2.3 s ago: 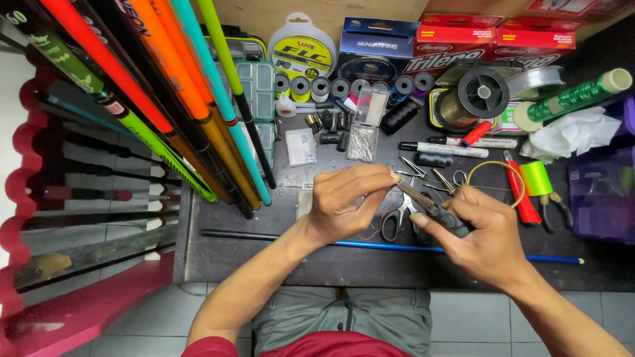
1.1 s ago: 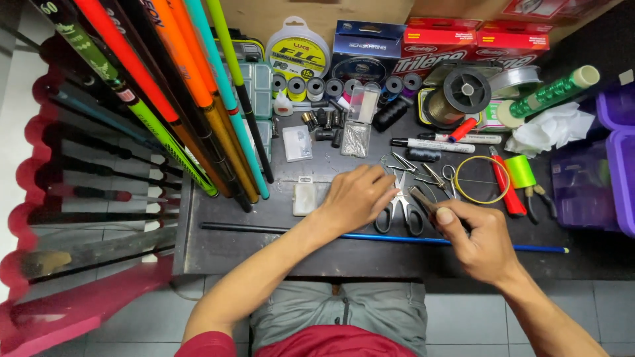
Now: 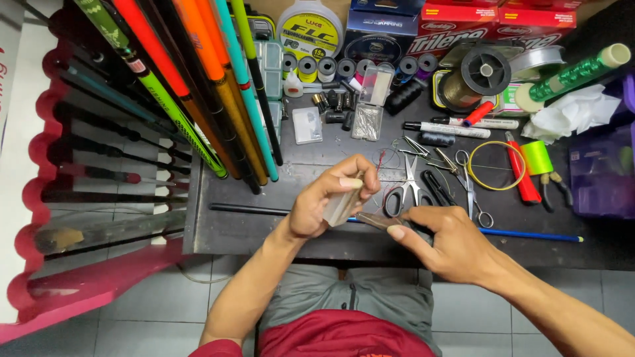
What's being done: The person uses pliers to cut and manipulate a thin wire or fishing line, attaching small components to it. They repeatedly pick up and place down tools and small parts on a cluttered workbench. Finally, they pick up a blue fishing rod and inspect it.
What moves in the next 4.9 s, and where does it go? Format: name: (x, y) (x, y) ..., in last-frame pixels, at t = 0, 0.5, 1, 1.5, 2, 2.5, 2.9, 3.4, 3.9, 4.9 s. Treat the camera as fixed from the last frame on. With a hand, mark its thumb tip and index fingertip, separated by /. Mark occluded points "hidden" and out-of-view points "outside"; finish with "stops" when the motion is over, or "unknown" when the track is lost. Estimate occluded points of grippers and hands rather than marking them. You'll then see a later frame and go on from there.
rusty pliers with black-wrapped handles: (397, 227) (412, 225) (400, 195) (408, 136) (396, 112) (393, 128) (388, 130) stops
small translucent plastic case with hang tab: (341, 204) (372, 214) (347, 200) (330, 190) (317, 183) stops
left hand: (353, 182)/(376, 181) (391, 188)/(393, 190) (350, 171)/(340, 160) (358, 137)/(347, 117) (368, 89)/(359, 71) (366, 103)/(365, 92) (355, 95)/(357, 93) stops
right hand: (394, 229)/(400, 230) (405, 230)/(409, 227) (397, 199)/(405, 204) (394, 145)/(421, 146) (379, 120)/(411, 137) (377, 135)/(403, 154) (371, 140)/(395, 156) (373, 140)/(399, 153) (377, 135)/(401, 148) (377, 136)/(400, 149)

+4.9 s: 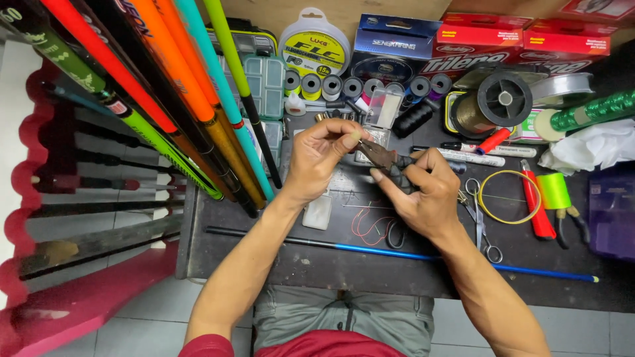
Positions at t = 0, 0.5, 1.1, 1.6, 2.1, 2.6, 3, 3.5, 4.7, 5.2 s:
rusty pliers with black-wrapped handles: (393, 166) (394, 170) (394, 169) (418, 151) (426, 145) (431, 145) (443, 132) (488, 135) (505, 110) (515, 113)
left hand: (359, 134)/(362, 134) (361, 143)/(360, 141) (361, 139)/(360, 139) (361, 145)/(366, 143) (342, 157)/(337, 164) (340, 156)/(335, 164) (356, 154)/(352, 153) (364, 156)/(354, 159) (372, 167)/(357, 174) (398, 207)/(375, 210)
right hand: (383, 172)/(407, 187) (382, 176)/(410, 193) (381, 174)/(408, 193) (403, 157)/(429, 176) (411, 151)/(434, 170) (414, 149)/(436, 165) (428, 140)/(444, 148) (473, 145)/(491, 146) (530, 120)/(533, 120) (502, 236)/(496, 238)

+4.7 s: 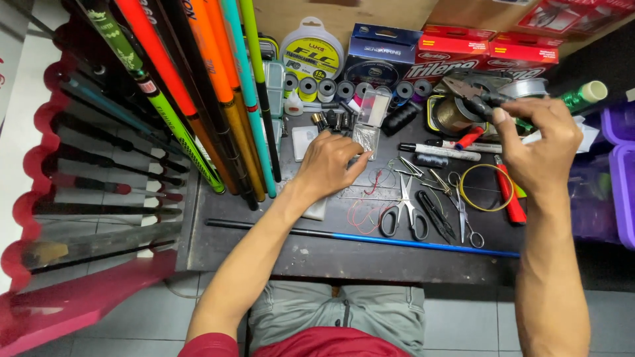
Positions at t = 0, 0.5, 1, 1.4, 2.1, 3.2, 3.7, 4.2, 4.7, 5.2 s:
left hand: (370, 154)/(355, 162) (394, 187)/(373, 192) (380, 244)/(367, 238) (338, 241)/(332, 232) (299, 222)/(304, 232) unknown
right hand: (501, 110)/(504, 109) (485, 211)/(479, 215) (488, 233)/(471, 252) (459, 217)/(451, 228) (381, 172)/(389, 177) (457, 179)/(457, 189) (449, 184)/(457, 198) (447, 174)/(448, 182) (377, 165)/(383, 166) (303, 115)/(308, 91)

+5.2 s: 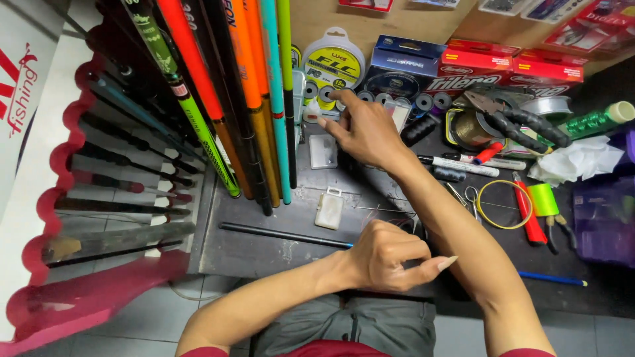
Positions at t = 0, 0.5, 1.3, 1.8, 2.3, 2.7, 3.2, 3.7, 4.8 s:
small white glue bottle: (312, 111) (311, 111) (369, 154) (357, 169) (356, 166) stops
left hand: (445, 260)/(415, 267) (470, 314)/(435, 296) (458, 337)/(488, 333) (452, 324)/(464, 327) (450, 322)/(462, 325) stops
right hand: (324, 122)/(330, 98) (305, 117)/(324, 113) (360, 158)/(365, 160) (347, 176)/(357, 176) (343, 169)/(352, 168) stops

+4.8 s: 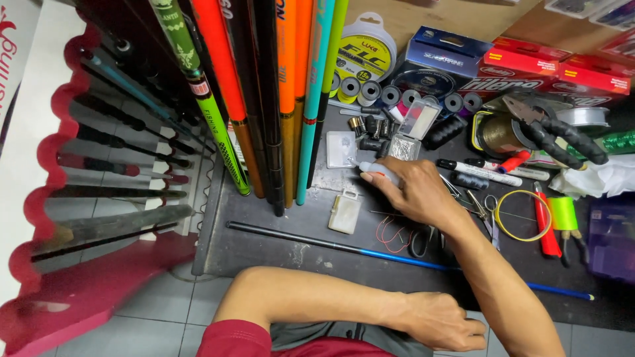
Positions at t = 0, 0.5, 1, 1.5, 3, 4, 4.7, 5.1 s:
small white glue bottle: (380, 173) (385, 170) (371, 140) (336, 107) (335, 102) (334, 110) stops
blue fishing rod with black handle: (407, 261) (407, 261) (407, 261) (407, 261) (407, 261) (407, 261) (404, 270) (412, 288)
left hand: (462, 335)/(469, 338) (463, 335)/(468, 338) (462, 336)/(467, 338) (458, 338)/(456, 337) (459, 336)/(461, 337) (453, 287)/(449, 284) (405, 279)/(405, 283) (380, 315)/(380, 305)
right hand: (368, 176)/(376, 177) (373, 174)/(379, 173) (369, 144)/(377, 137) (333, 112)/(343, 110) (339, 112)/(340, 88) (575, 283)/(563, 276) (601, 315)/(586, 309) outside/(601, 341)

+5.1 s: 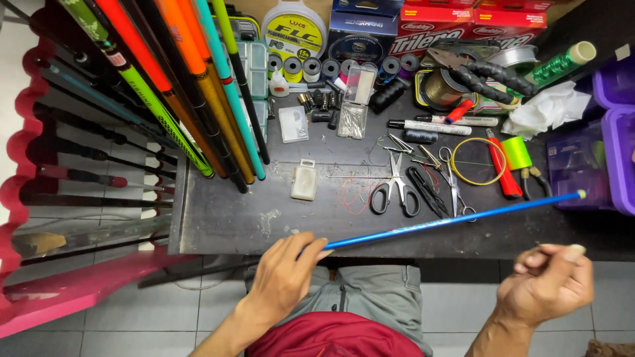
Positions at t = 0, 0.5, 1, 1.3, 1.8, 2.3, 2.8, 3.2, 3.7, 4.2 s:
blue fishing rod with black handle: (372, 238) (359, 236) (369, 258) (392, 261) (355, 252) (274, 229) (231, 219) (232, 222) (225, 215) (216, 214)
left hand: (324, 250)/(323, 241) (280, 285)/(280, 274) (289, 291)/(291, 280) (311, 285)/(313, 272) (267, 250)/(292, 241) (242, 253)/(255, 233) (347, 321)/(336, 309) (315, 304)/(330, 300) (275, 293)/(302, 277) (296, 300)/(305, 289)
right hand: (576, 247)/(542, 250) (494, 188)/(480, 177) (509, 199)/(466, 197) (543, 234)/(493, 240) (454, 304)/(418, 283) (330, 277)/(305, 261) (248, 259)/(232, 244) (241, 254)/(233, 235) (235, 254)/(231, 228) (223, 254)/(215, 236)

